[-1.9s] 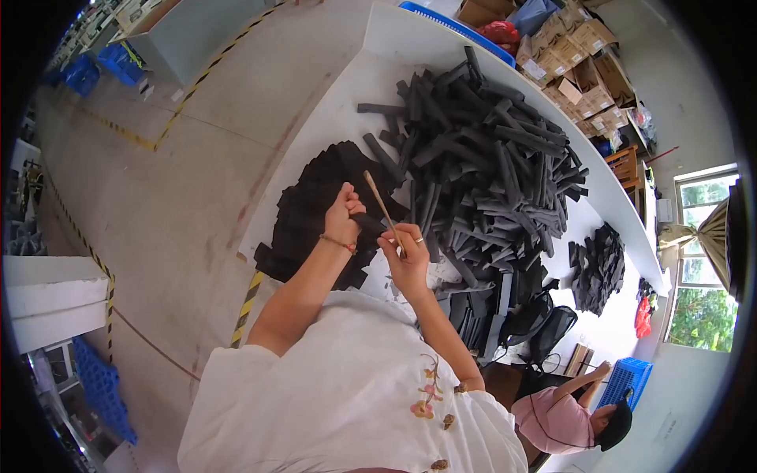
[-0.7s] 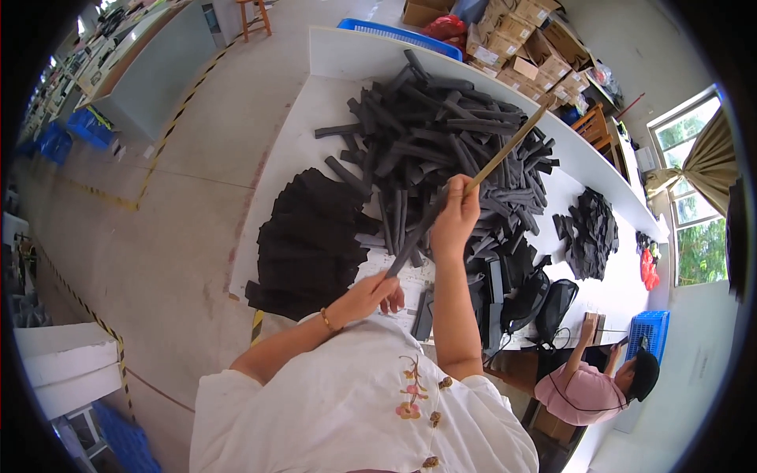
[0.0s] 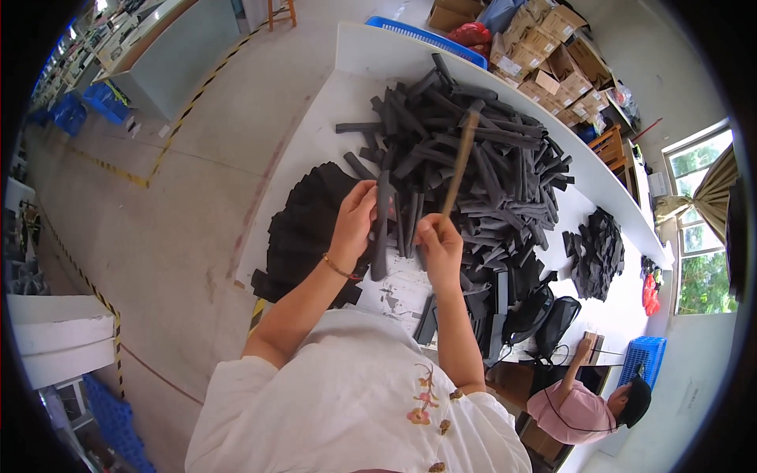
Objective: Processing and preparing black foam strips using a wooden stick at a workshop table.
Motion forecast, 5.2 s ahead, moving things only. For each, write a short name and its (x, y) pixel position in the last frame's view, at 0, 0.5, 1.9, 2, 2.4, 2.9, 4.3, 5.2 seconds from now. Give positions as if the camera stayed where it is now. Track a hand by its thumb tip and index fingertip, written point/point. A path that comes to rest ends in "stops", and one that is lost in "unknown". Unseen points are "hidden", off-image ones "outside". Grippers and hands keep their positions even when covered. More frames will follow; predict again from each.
wooden stick: (460, 166) (445, 164) (400, 259) (399, 258) (401, 260) (354, 237) (392, 223) (546, 125)
black foam strip: (382, 225) (398, 236) hidden hidden hidden hidden hidden hidden
black foam strip: hidden hidden (349, 229) (347, 228) (348, 230) (352, 240) (347, 230) (478, 164)
left hand: (376, 188)/(386, 190) (399, 207)/(403, 215) (352, 231)/(351, 229) (352, 232)/(350, 229) (354, 234)/(353, 231) (347, 225)/(354, 224) (311, 191)/(320, 201) (378, 271)/(376, 284)
right hand: (414, 227)/(418, 221) (415, 211)/(416, 215) (436, 279)/(434, 276) (436, 278)/(433, 275) (431, 277)/(430, 274) (378, 270)/(375, 255) (397, 278)/(400, 269) (515, 141)/(511, 149)

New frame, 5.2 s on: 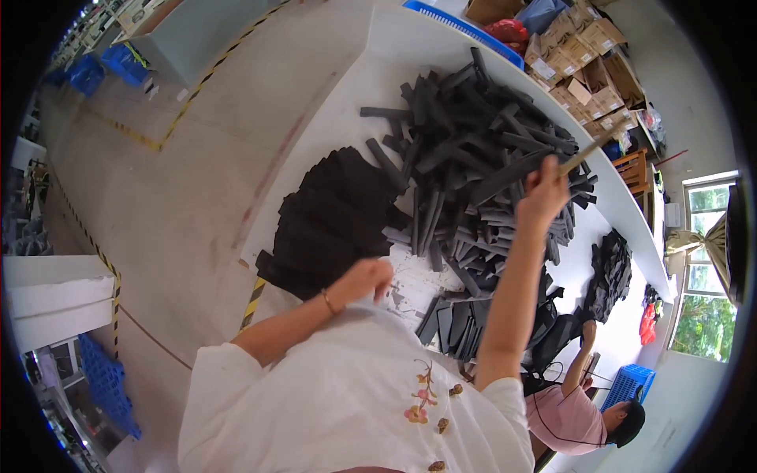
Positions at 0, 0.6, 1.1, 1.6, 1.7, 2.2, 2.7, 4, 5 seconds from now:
wooden stick: (588, 149) (426, 253) (392, 241) (357, 229) (367, 254) (401, 273) (435, 316) (372, 190) (495, 154)
black foam strip: hidden (368, 218) (398, 243) (358, 232) (352, 235) (341, 218) (344, 190) (372, 234) (437, 223)
left hand: (390, 269)/(386, 283) (373, 229)/(376, 225) (405, 257)/(408, 251) (351, 205)/(359, 208) (340, 195)/(346, 197) (296, 182)/(313, 186) (335, 155)/(340, 160) (371, 199)/(364, 210) (426, 223)/(425, 206)
right hand: (553, 159)/(548, 165) (465, 279)/(461, 273) (418, 262)/(415, 249) (382, 266)/(378, 260) (383, 282)/(381, 280) (429, 308)/(424, 309) (443, 331)/(440, 333) (379, 246)/(380, 243) (474, 200)/(468, 214)

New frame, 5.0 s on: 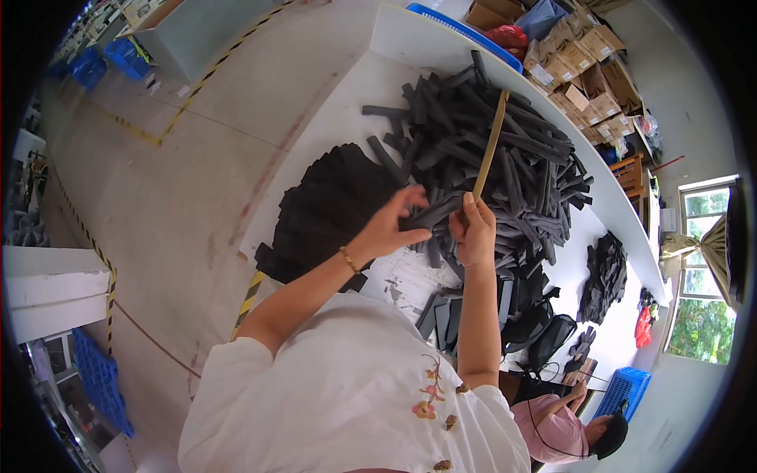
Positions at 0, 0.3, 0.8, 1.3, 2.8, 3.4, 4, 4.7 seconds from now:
wooden stick: (490, 148) (545, 171) (455, 161) (528, 140) (416, 240) (397, 243) (378, 246) (381, 251)
black foam strip: (434, 214) (459, 206) (423, 226) (479, 183) hidden hidden hidden hidden
black foam strip: hidden hidden hidden hidden (354, 212) (355, 236) (370, 228) (371, 221)
left hand: (424, 215)/(423, 199) (403, 277)/(402, 284) (423, 205)/(424, 202) (356, 162)/(360, 164) (367, 218)/(365, 214) (345, 211)/(355, 206) (369, 207)/(374, 204) (375, 206)/(381, 204)
right hand: (470, 192)/(464, 206) (514, 190)/(506, 201) (431, 210)/(437, 212) (508, 156)/(505, 163) (456, 270)/(455, 261) (383, 268)/(379, 268) (384, 265)/(379, 268) (384, 268)/(384, 273)

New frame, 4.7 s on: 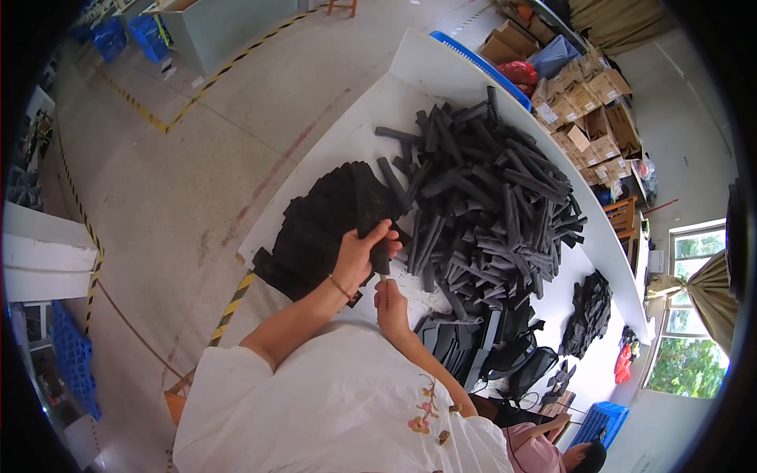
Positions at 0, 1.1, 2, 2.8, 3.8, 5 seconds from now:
wooden stick: (382, 270) (380, 307) (429, 291) (382, 207) hidden (408, 270)
black foam strip: (376, 240) (350, 245) (363, 191) (381, 241) (541, 166) hidden
left hand: (385, 226)/(389, 225) (335, 183)/(345, 188) (350, 155)/(360, 160) (373, 206)/(378, 209) (356, 249)/(357, 240) (365, 241)/(365, 236)
right hand: (383, 286)/(381, 291) (414, 349)/(413, 356) (441, 342)/(438, 348) (389, 258)/(398, 242) (556, 209)/(560, 211) (440, 303)/(436, 300)

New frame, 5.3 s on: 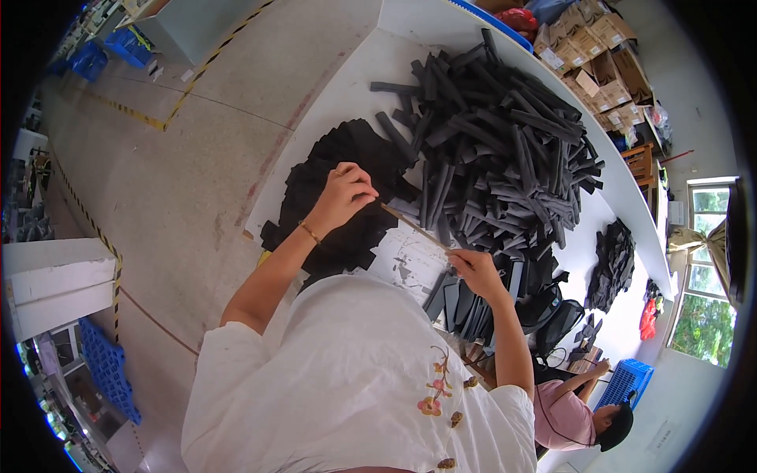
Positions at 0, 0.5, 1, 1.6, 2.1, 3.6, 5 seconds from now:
wooden stick: (419, 229) (399, 232) (381, 234) (437, 177) (523, 121) (430, 226) (369, 202)
black foam strip: (365, 195) (372, 215) (360, 199) (390, 201) (454, 190) hidden hidden
left hand: (372, 200)/(372, 197) (359, 186)/(360, 178) (356, 165)/(358, 170) (372, 155)/(376, 162) (433, 226)/(429, 244) (371, 206)/(369, 199) (361, 181)/(347, 169)
right hand: (453, 258)/(451, 255) (397, 247)/(397, 250) (397, 270)/(395, 270) (407, 213)/(411, 213) (479, 159)/(477, 161) (466, 252)/(464, 247) (405, 241)/(401, 235)

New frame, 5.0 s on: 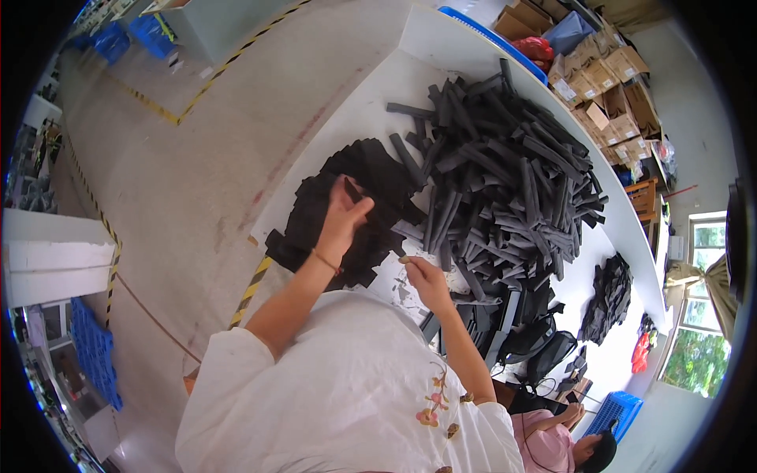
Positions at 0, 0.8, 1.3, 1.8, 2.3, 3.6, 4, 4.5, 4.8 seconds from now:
wooden stick: (377, 222) (392, 214) (396, 251) (408, 260) (417, 253) (470, 174) (469, 167) (476, 172) (593, 168)
black foam strip: (376, 222) (392, 214) (383, 218) (383, 214) (385, 213) (424, 232) (421, 230) (446, 214) (534, 176)
left hand: (373, 201)/(361, 188) (387, 187)/(403, 186) (379, 178)/(382, 183) (360, 188)/(365, 191) (372, 182)/(378, 186) (432, 200)/(435, 198) (428, 207)/(428, 208) (433, 203)/(433, 210) (418, 270)/(422, 272)
right hand: (408, 264)/(405, 258) (407, 255)/(404, 258) (401, 272)/(402, 274) (424, 294)/(420, 294) (433, 305)/(440, 304) (453, 230)/(447, 237) (448, 221)/(449, 220) (451, 222)/(450, 223) (575, 173)/(571, 178)

